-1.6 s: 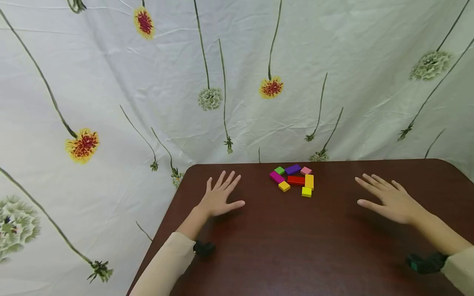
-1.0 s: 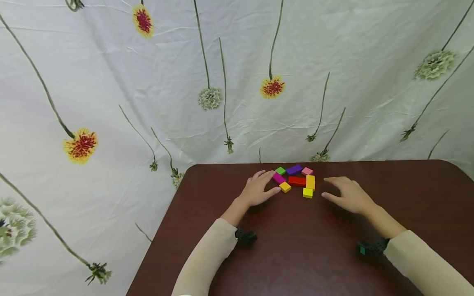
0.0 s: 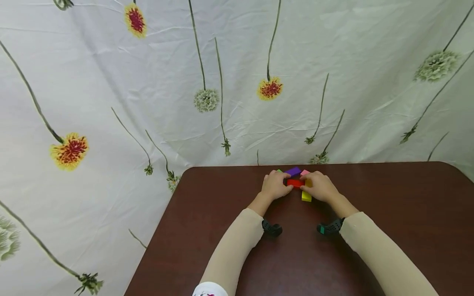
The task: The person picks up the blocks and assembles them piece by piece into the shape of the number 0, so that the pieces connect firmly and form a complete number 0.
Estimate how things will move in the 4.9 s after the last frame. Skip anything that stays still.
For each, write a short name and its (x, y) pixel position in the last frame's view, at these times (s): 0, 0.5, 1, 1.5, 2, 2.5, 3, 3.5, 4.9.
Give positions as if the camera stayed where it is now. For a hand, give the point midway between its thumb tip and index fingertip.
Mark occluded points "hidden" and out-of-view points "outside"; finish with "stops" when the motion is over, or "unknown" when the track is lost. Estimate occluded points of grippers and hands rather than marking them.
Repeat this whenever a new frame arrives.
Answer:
long red block: (295, 183) (295, 184) (295, 183) (296, 181) (295, 187) (295, 199) (294, 213) (294, 222) (295, 226)
left hand: (282, 180) (282, 181) (282, 182) (283, 180) (282, 188) (281, 200) (280, 213) (280, 222) (279, 227)
right hand: (291, 183) (290, 184) (290, 184) (291, 182) (291, 189) (291, 201) (290, 215) (289, 223) (297, 204)

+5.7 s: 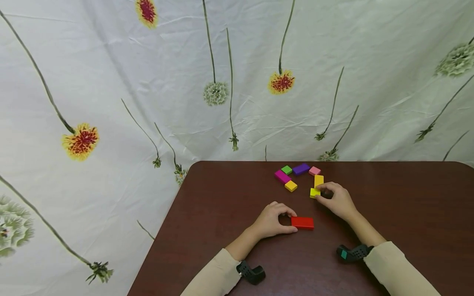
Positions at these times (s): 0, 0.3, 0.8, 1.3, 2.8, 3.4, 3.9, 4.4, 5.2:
small lemon-yellow block: (315, 193) (315, 194) (314, 197) (314, 198) (318, 215) stops
right hand: (306, 192) (307, 194) (306, 197) (306, 199) (310, 216) (309, 218) (310, 218) (304, 215) (301, 219)

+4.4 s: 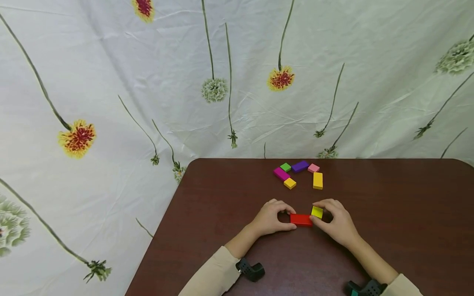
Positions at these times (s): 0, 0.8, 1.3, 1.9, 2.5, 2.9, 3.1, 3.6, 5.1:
small golden-yellow block: (290, 183) (290, 183) (290, 183) (290, 183) (291, 183) (291, 182) (290, 184) (286, 191) (284, 211)
left hand: (286, 220) (285, 220) (285, 215) (278, 187) (279, 185) (279, 184) (279, 185) (274, 193) (272, 213)

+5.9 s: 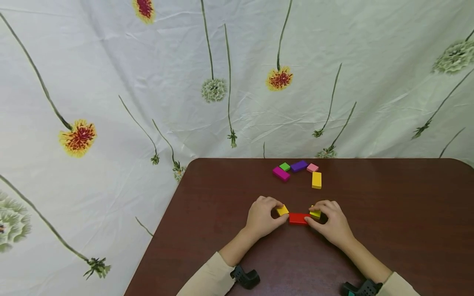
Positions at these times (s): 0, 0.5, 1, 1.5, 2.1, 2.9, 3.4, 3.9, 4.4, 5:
long golden-yellow block: (316, 180) (316, 180) (316, 180) (316, 180) (316, 180) (316, 180) (317, 179) (316, 180) (317, 184) (316, 193)
right hand: (298, 215) (298, 215) (298, 215) (298, 215) (298, 215) (306, 187) (306, 178) (307, 180) (307, 184) (306, 193)

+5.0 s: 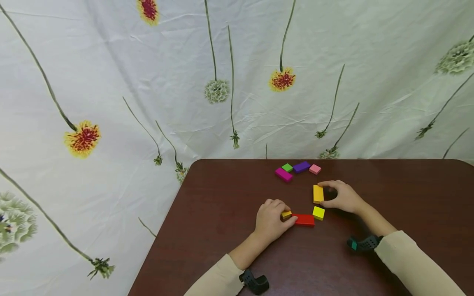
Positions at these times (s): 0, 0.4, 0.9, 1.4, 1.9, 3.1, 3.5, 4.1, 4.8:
left hand: (283, 214) (283, 214) (283, 214) (283, 214) (283, 214) (283, 214) (283, 214) (283, 214) (280, 196)
right hand: (309, 194) (308, 197) (309, 195) (310, 194) (309, 195) (309, 204) (308, 205) stops

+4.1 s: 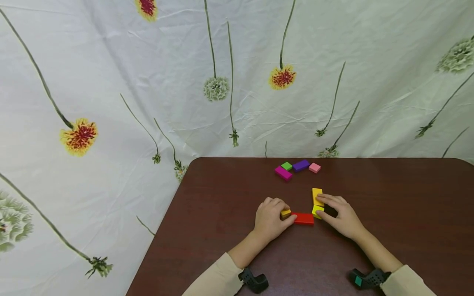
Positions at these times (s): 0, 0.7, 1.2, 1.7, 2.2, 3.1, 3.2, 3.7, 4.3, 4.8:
long magenta block: (284, 173) (284, 173) (283, 173) (284, 173) (283, 174) (283, 189) (282, 190) (281, 193) stops
left hand: (283, 213) (280, 195) (272, 173) (273, 173) (273, 174) (272, 189) (272, 190) (271, 193) stops

